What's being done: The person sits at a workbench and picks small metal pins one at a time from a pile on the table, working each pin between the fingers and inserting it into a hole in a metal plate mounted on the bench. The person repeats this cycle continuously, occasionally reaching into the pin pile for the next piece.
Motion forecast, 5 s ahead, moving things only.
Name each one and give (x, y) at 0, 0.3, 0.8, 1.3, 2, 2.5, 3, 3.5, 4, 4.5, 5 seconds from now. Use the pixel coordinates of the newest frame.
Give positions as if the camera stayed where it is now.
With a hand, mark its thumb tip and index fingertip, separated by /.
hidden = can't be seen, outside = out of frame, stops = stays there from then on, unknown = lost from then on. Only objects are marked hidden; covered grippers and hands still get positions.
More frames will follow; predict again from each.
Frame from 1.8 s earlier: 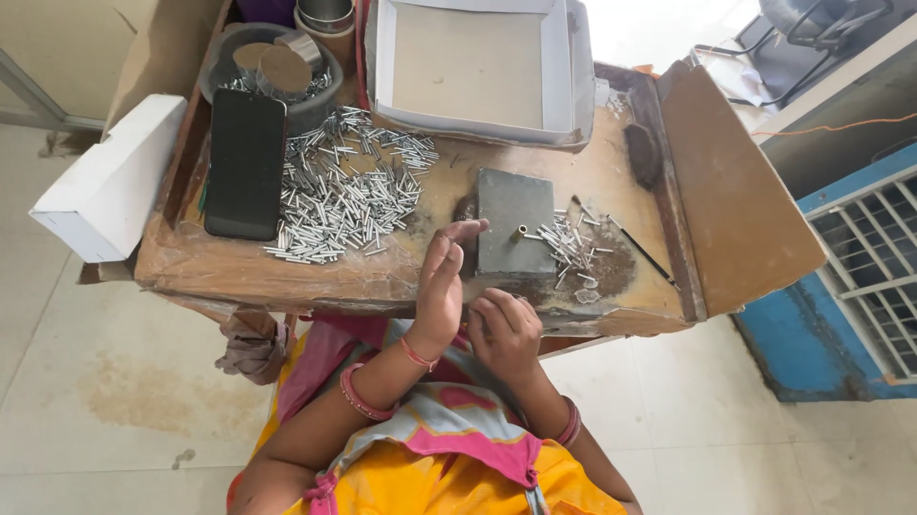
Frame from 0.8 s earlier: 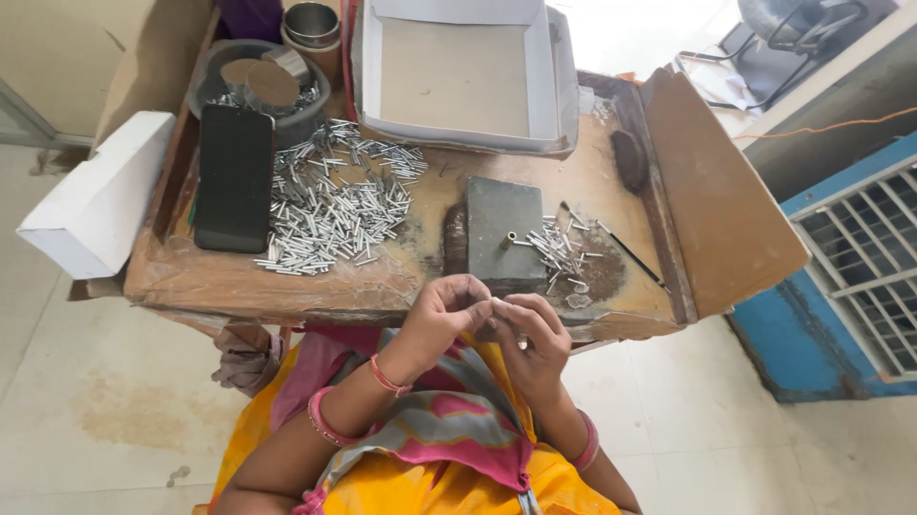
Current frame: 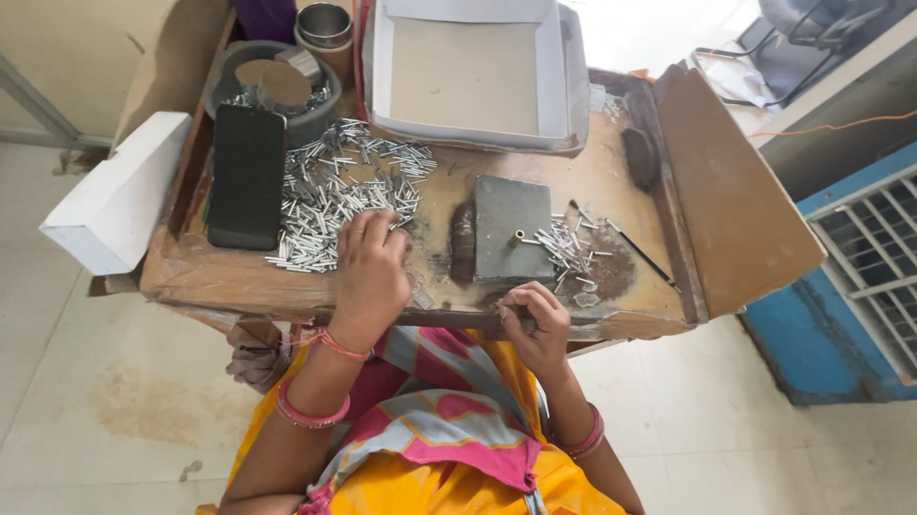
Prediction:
small silver pin: hidden (502, 296) (503, 299) (511, 309) (513, 313) (516, 320) (521, 325) (527, 320) (526, 315) (512, 305) (508, 273)
left hand: (402, 256)/(405, 244) (490, 297)/(497, 290) (499, 320)/(507, 299) (502, 318)/(506, 312) (507, 321)/(494, 316) (510, 325)/(501, 320) (516, 322)/(504, 325) (520, 321)/(505, 323) (523, 318)/(506, 316) (506, 310)/(496, 305) (472, 286)/(471, 271)
right hand: (505, 307)/(508, 302) (512, 303)/(508, 301) (516, 305)/(510, 304) (534, 322)/(531, 312) (526, 321)/(525, 315) (527, 329)/(528, 314) (531, 331)/(532, 317) (532, 326)/(541, 317) (531, 321)/(538, 314) (523, 308)/(523, 301) (513, 278)/(512, 272)

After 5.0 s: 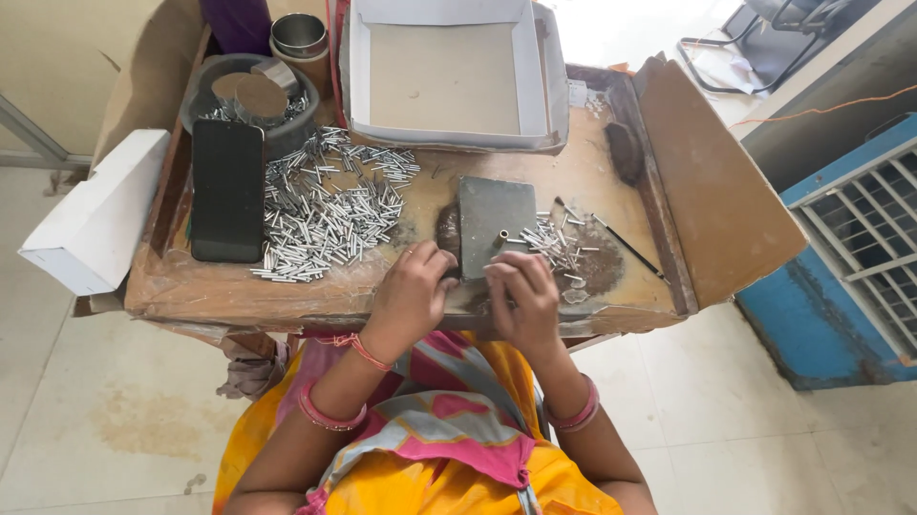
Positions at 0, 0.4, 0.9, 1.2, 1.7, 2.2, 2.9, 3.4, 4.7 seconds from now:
small brass tube: (502, 237) (502, 237) (502, 237) (502, 237) (502, 237) (502, 237) (502, 237) (503, 238) (486, 248)
small silver pin: (487, 269) hidden hidden hidden hidden hidden (483, 302) hidden hidden
left hand: (453, 285)/(452, 269) (442, 266)/(457, 242) (443, 283)/(444, 269) (442, 278)/(440, 269) (446, 289)/(449, 277) (441, 307)/(467, 285) (483, 308)/(483, 308) (507, 246)/(504, 227) (488, 263)/(481, 251)
right hand: (492, 273)/(490, 267) (454, 287)/(452, 267) (454, 278)/(454, 269) (471, 271)/(474, 263) (466, 323)/(466, 307) (477, 314)/(478, 306) (488, 320)/(493, 305) (526, 287)/(519, 283) (497, 261)/(491, 235)

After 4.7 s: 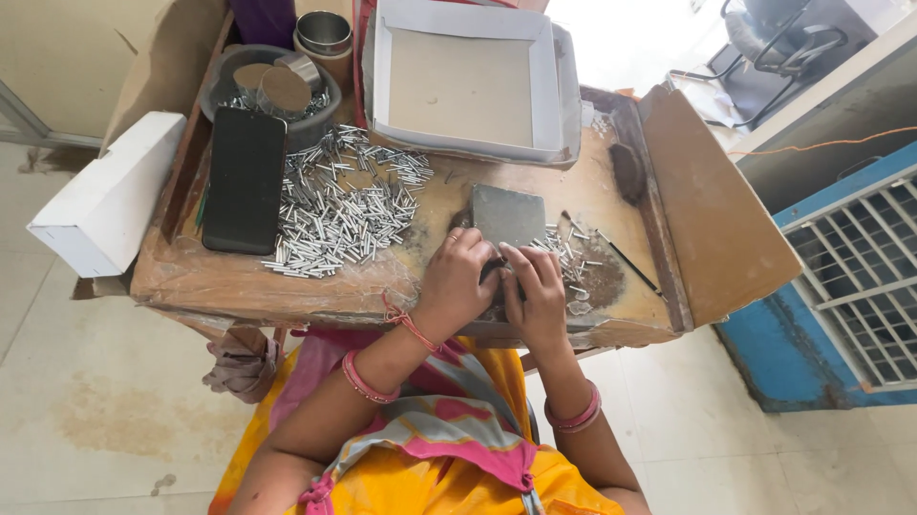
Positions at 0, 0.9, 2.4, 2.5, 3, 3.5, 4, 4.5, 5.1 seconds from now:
left hand: (497, 272)/(490, 260) (502, 274)/(498, 251) (450, 284)/(445, 281) (458, 288)/(453, 286) (454, 294)/(453, 287) (399, 242)/(406, 231) (414, 249)/(419, 229) (464, 283)/(468, 276) (491, 321)/(500, 304)
right hand: (507, 271)/(504, 245) (522, 250)/(521, 252) (471, 298)/(469, 276) (475, 306)/(481, 278) (488, 312)/(487, 304) (490, 313)/(491, 308) (490, 313)/(493, 309) (497, 308)/(494, 306) (510, 308)/(503, 310)

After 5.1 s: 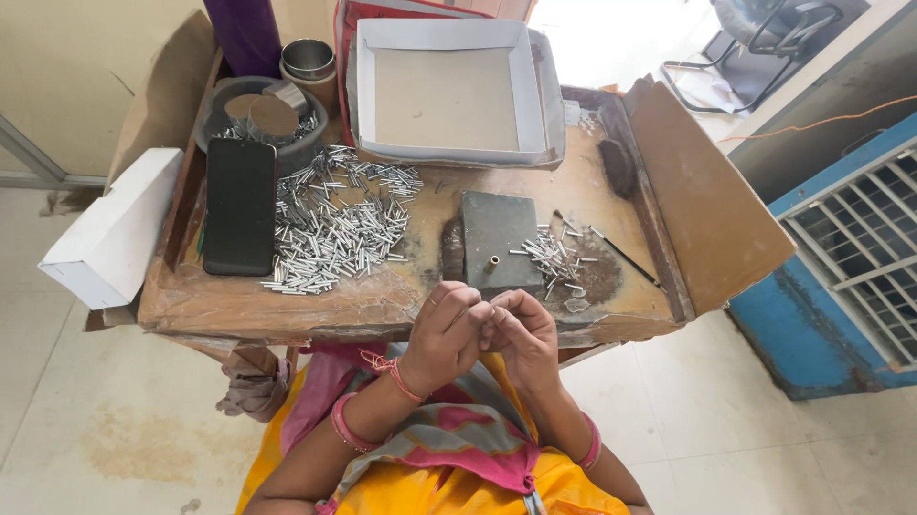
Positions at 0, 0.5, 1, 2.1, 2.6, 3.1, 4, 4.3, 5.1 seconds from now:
small silver pin: (490, 308) (492, 307) (501, 321) (508, 321) (508, 319) (512, 324) (513, 328) stops
left hand: (480, 322)/(487, 305) (483, 320)/(489, 315) (495, 325)/(483, 321) (500, 322)/(493, 321) (504, 322)/(494, 319) (506, 322)/(494, 321) (509, 322)/(497, 326) (511, 328)/(497, 326) (515, 332)/(500, 337)
right hand: (502, 309)/(496, 311) (516, 323)/(515, 317) (519, 323)/(518, 317) (513, 329)/(520, 304) (515, 323)/(522, 317) (518, 324)/(525, 323) (515, 335)/(524, 330) (516, 335)/(522, 330) (523, 337)/(530, 333)

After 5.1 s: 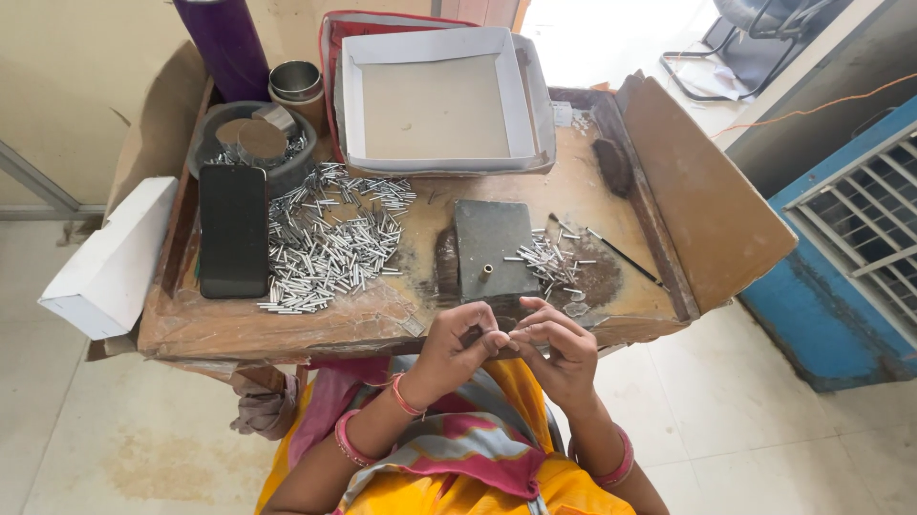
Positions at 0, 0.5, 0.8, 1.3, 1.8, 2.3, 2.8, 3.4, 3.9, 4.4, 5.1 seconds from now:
small silver pin: (507, 338) (507, 330) (505, 329) (501, 334) (498, 322) (516, 314) (508, 328) (504, 321) (526, 255) hidden hidden
left hand: (504, 337)/(490, 343) (505, 334)/(490, 337) (502, 331)/(487, 339) (503, 342)/(484, 341) (498, 325)/(489, 335) (606, 494)/(615, 389) (569, 448)/(559, 374) (535, 418)/(548, 366) (420, 265)/(418, 267) (445, 254)/(441, 236) (408, 226)/(432, 222)
right hand: (511, 342)/(517, 337) (510, 334)/(516, 332) (510, 335)/(515, 329) (508, 340)/(508, 334) (506, 331)/(506, 325) (530, 312)/(531, 309) (517, 328)/(519, 324) (513, 323)/(517, 318) (523, 255)/(526, 247) (531, 251)/(533, 248) (466, 281)/(468, 264)

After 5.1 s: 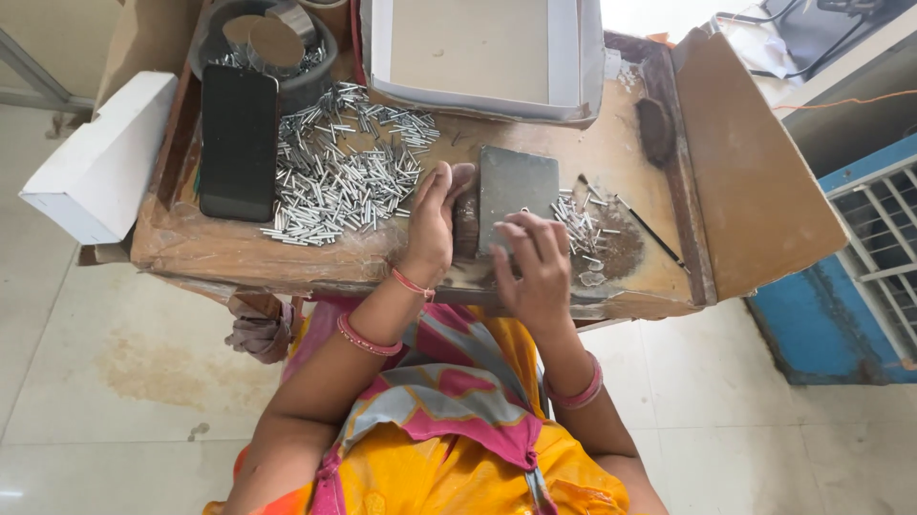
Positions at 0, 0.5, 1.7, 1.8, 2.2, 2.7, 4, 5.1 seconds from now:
left hand: (442, 167)/(467, 167) (456, 186)/(481, 181) (462, 245)/(461, 236) (462, 246)/(460, 236) (468, 245)/(468, 235) (460, 245)/(460, 200) (490, 273)/(488, 274) (474, 297)/(473, 296)
right hand: (503, 238)/(508, 220) (475, 251)/(475, 240) (480, 244)/(481, 235) (490, 242)/(494, 233) (490, 296)/(490, 286) (487, 300)/(487, 293) (512, 298)/(515, 292) (492, 308)/(491, 296)

